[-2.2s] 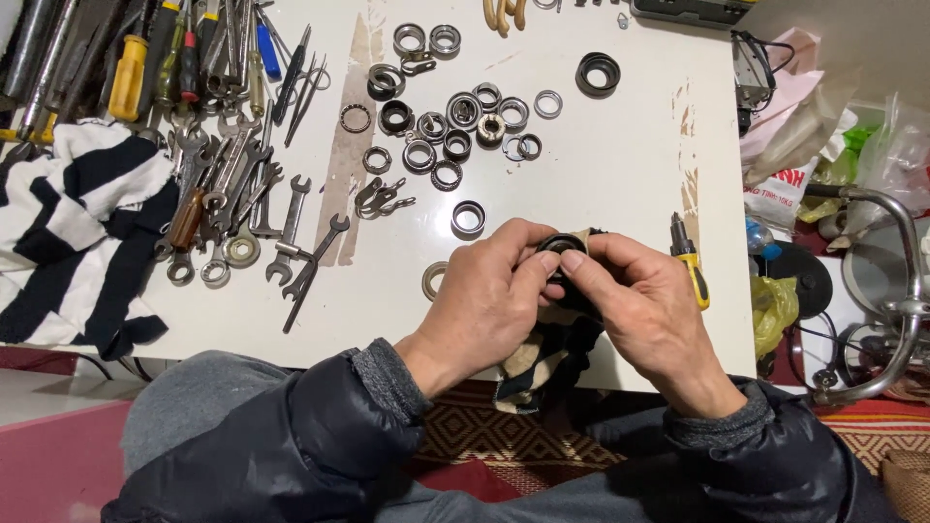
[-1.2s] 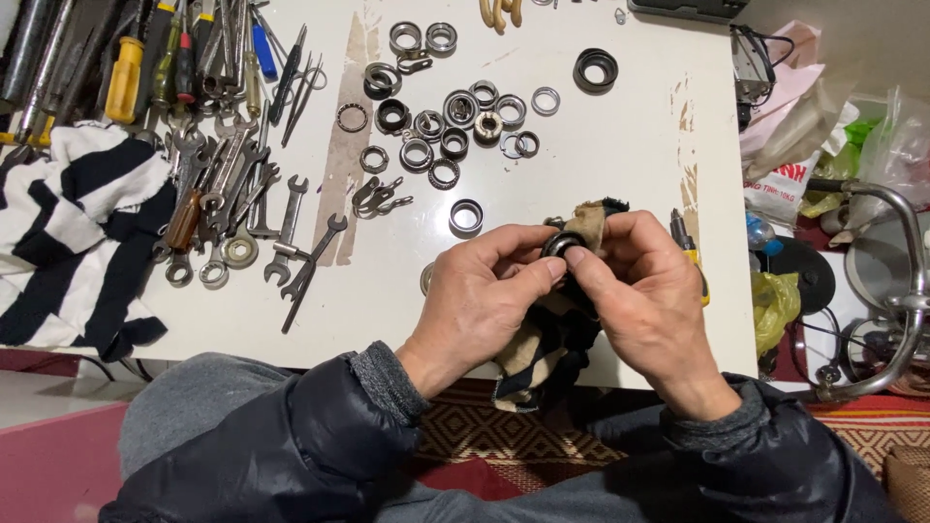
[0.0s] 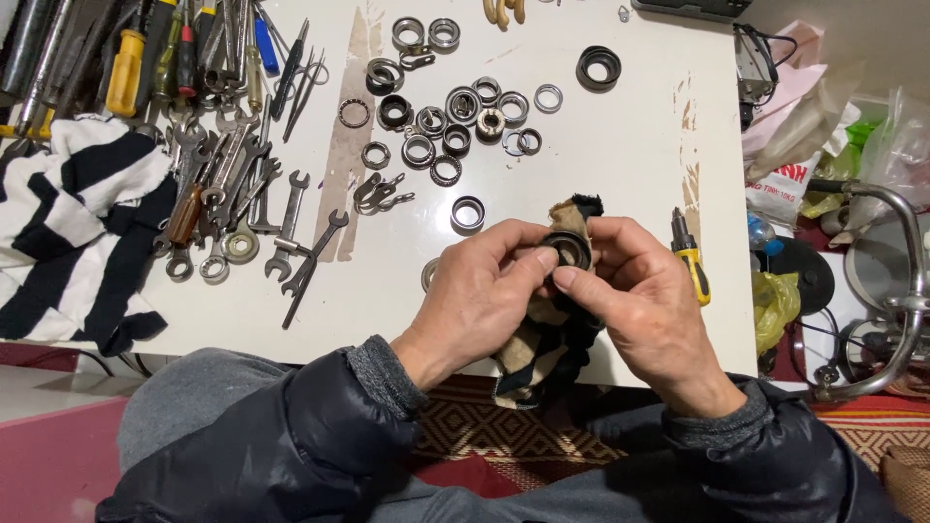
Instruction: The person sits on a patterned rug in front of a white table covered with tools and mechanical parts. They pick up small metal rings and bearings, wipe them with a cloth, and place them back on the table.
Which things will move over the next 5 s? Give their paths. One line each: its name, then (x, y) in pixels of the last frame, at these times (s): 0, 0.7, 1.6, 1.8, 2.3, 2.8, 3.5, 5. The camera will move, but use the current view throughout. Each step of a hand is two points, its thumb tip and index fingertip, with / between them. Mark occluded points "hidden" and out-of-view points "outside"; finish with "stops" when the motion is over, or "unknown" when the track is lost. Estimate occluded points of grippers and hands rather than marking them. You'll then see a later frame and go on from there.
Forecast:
black and beige striped cloth: (549, 328) (551, 326) (552, 319) (550, 319) (556, 302) (558, 313) (556, 319) (557, 310)
black metal bearing ring: (565, 254) (563, 264) (576, 261) (570, 262) (587, 243) (570, 248) stops
left hand: (547, 253)/(560, 245) (555, 259)/(557, 259) (561, 246)/(563, 241) (541, 253)/(522, 227) (528, 211)/(544, 242) (559, 257)/(544, 290) (551, 253)/(519, 287) (560, 254)/(510, 282)
right hand: (561, 274)/(564, 232) (574, 261)/(562, 248) (589, 257)/(583, 229) (597, 254)/(593, 235) (601, 249)/(605, 230) (582, 256)/(579, 250) (576, 252)/(585, 263) (597, 243)/(589, 227)

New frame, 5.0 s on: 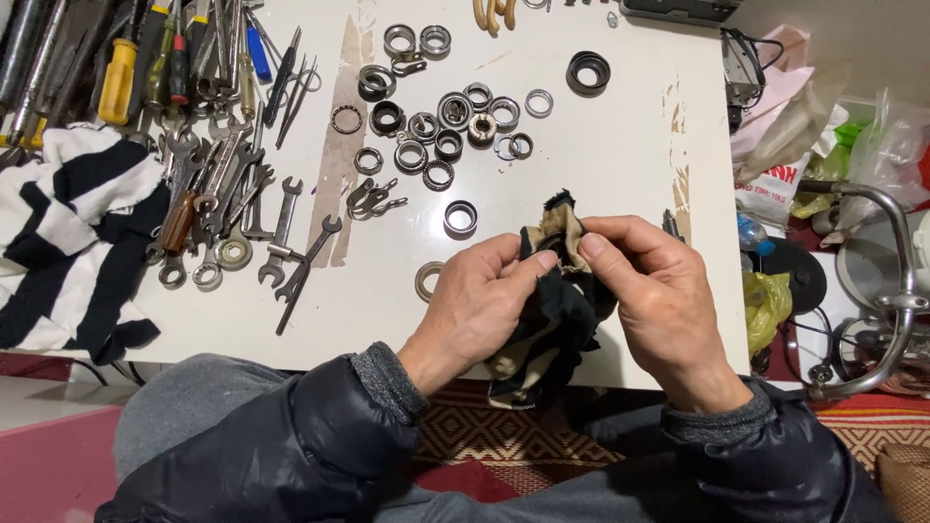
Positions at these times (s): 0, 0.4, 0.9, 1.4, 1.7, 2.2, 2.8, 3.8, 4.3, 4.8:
black and beige striped cloth: (549, 311) (549, 307) (550, 310) (547, 320) (551, 312) (549, 303) (542, 320) (561, 330) stops
black metal bearing ring: (557, 251) (553, 241) (549, 244) (536, 255) (544, 252) (529, 225) (561, 240) (557, 257) stops
left hand: (551, 255)/(502, 284) (542, 248)/(513, 278) (540, 252)/(529, 224) (539, 253)/(547, 251) (536, 244)/(532, 248) (519, 224)/(510, 222) (551, 261)/(546, 212) (583, 285)/(562, 222) (576, 295)/(563, 225) (572, 285)/(563, 224)
right hand: (588, 245)/(580, 229) (594, 235)/(586, 226) (573, 255)/(572, 232) (568, 260)/(566, 244) (586, 243)/(586, 243) (608, 226)/(610, 220) (567, 261)/(576, 235) (591, 257)/(583, 240) (596, 255)/(590, 240) (590, 262)/(576, 238)

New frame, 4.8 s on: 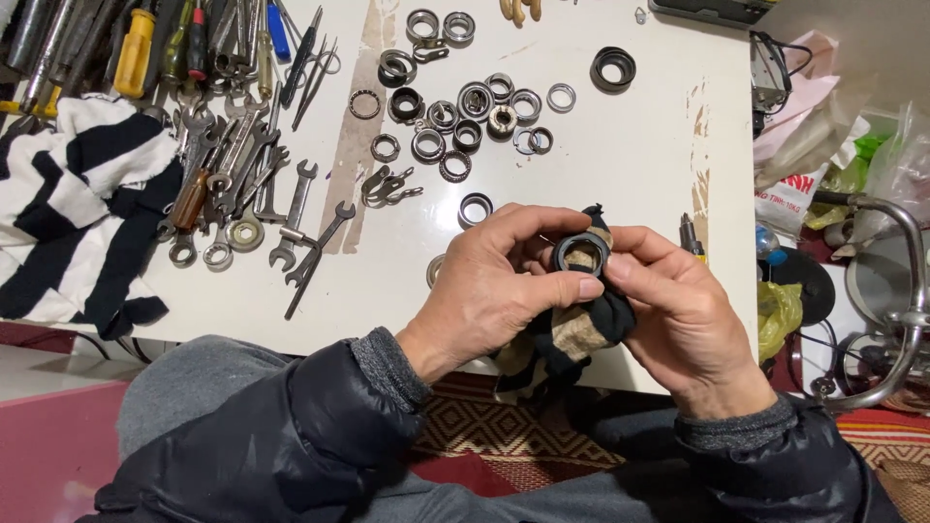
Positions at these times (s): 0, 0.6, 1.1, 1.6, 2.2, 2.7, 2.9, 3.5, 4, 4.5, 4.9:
black and beige striped cloth: (575, 328) (565, 328) (564, 314) (545, 348) (534, 339) (552, 297) (555, 283) (558, 274) (561, 275) (564, 276) (556, 274)
black metal bearing ring: (580, 256) (585, 270) (570, 244) (565, 259) (554, 248) (619, 100) (617, 71) (601, 64) (599, 67) (600, 73) (596, 77)
left hand: (594, 287)/(588, 225) (573, 261)/(579, 260) (552, 235)/(563, 236) (558, 272)/(564, 262) (538, 276)/(542, 272) (509, 280)/(515, 296) (504, 278)/(516, 300) (513, 287)/(516, 301) (521, 296)/(522, 298) (519, 297)/(517, 305) (515, 312)/(507, 316)
right hand: (612, 265)/(598, 239) (605, 269)/(597, 255) (613, 251)/(615, 233) (584, 252)/(559, 259) (575, 252)/(570, 237) (639, 107)/(640, 94) (640, 76)/(645, 69) (624, 67)/(624, 57) (622, 60)/(620, 44) (620, 63)/(618, 53) (621, 49)/(623, 37)

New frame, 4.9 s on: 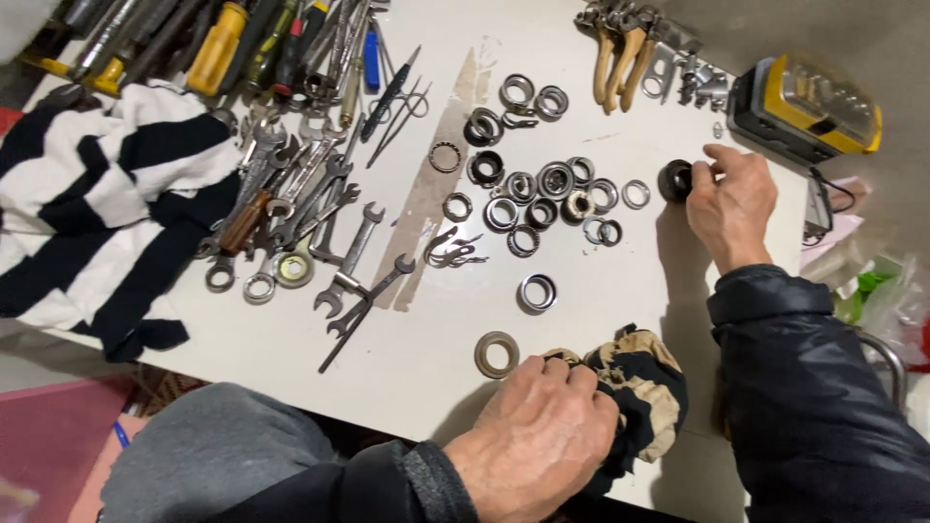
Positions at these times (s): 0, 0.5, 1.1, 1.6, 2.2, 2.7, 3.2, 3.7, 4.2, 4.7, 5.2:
black and beige striped cloth: (636, 400) (627, 408) (567, 373) (560, 371) (553, 372) (605, 412) (586, 467) (586, 467) (694, 379) (654, 414) (696, 450)
black metal bearing ring: (484, 126) (484, 126) (479, 124) (478, 129) (463, 127) (482, 119) (587, 303) (608, 328) (620, 346) (634, 362) (648, 379)
left hand: (587, 431)/(572, 428) (569, 435)/(567, 443) (584, 450)/(563, 447) (563, 443)/(554, 451) (546, 433)/(542, 454) (563, 419)/(565, 390) (609, 341)/(596, 298) (626, 349)/(610, 327) (631, 369)/(623, 345) (621, 381)/(626, 386) (659, 403)/(653, 372)
right hand: (703, 161)/(705, 149) (564, 171)/(570, 157) (474, 129)/(489, 120) (465, 140)/(470, 119) (456, 141)/(461, 137) (480, 131)/(488, 126) (597, 329)/(596, 317) (594, 442)/(617, 410) (754, 372)/(757, 343) (668, 382)/(667, 335) (726, 363)/(664, 357)

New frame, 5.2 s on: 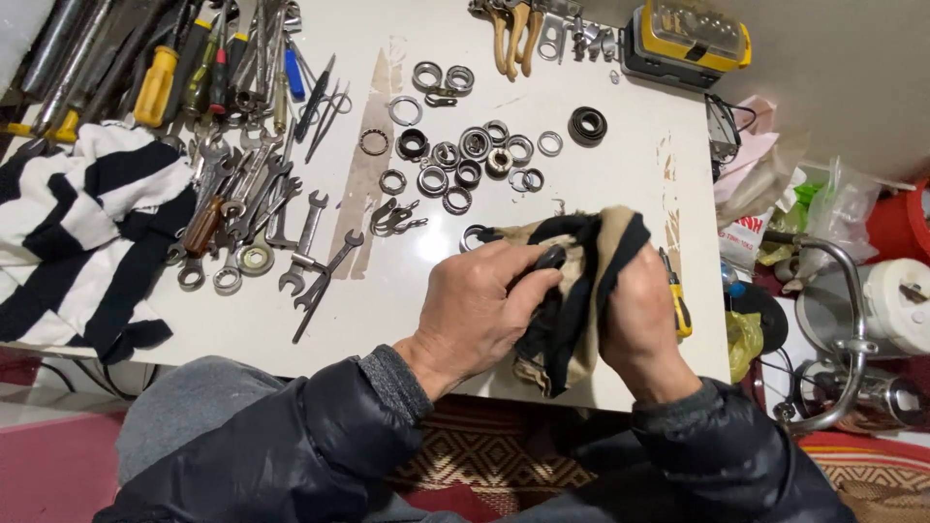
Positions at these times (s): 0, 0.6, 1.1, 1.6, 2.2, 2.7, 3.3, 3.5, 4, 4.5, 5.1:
black and beige striped cloth: (578, 291) (578, 310) (574, 320) (572, 313) (579, 293) (569, 315) (570, 323) (575, 319) (575, 298) (575, 304) (601, 260)
black metal bearing ring: (549, 260) (558, 268) (558, 272) (557, 276) (568, 272) (566, 272) (563, 268) (562, 266) (560, 262) (559, 281) (560, 256)
left hand: (556, 273)/(551, 253) (563, 279)/(569, 273) (547, 294)/(557, 296) (560, 284)/(570, 276) (572, 280)/(576, 262) (569, 278)/(571, 261) (559, 287)/(573, 278) (563, 292)/(578, 280) (562, 274)/(562, 250) (558, 286)/(570, 270) (562, 267)/(553, 244)
right hand: (600, 227)/(560, 241) (580, 271)/(578, 260) (561, 288)/(563, 273) (572, 280)/(569, 264) (602, 271)/(592, 244) (586, 267)/(582, 258) (584, 276)/(575, 274) (585, 280)/(579, 272) (589, 283)/(580, 250) (589, 283)/(576, 274) (625, 240)/(653, 233)

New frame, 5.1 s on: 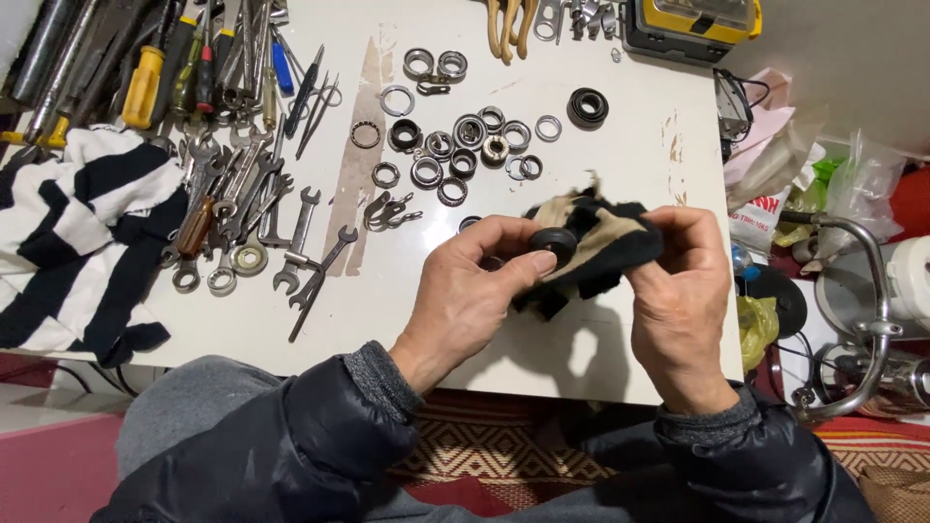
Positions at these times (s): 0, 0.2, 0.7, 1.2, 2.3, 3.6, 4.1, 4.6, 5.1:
black and beige striped cloth: (593, 250) (586, 260) (566, 286) (580, 291) (569, 305) (562, 323) (568, 293) (569, 302) (569, 290)
black metal bearing ring: (551, 247) (552, 243) (547, 262) (556, 259) (559, 266) (552, 280) (550, 260) (550, 261) hidden
left hand: (552, 258)/(544, 235) (552, 252)/(544, 226) (556, 272)/(553, 252) (562, 263)/(556, 249) (560, 271)/(555, 262) (564, 291)/(557, 270) (553, 266)/(542, 251) (559, 268)/(555, 265) (555, 258)/(557, 284)
right hand: (620, 228)/(651, 219) (625, 231)/(653, 233) (586, 249)/(569, 245) (603, 256)/(593, 262) (583, 273)/(583, 268) (573, 272)/(574, 271) (582, 254)/(575, 252) (593, 249)/(575, 257) (577, 263)/(578, 243)

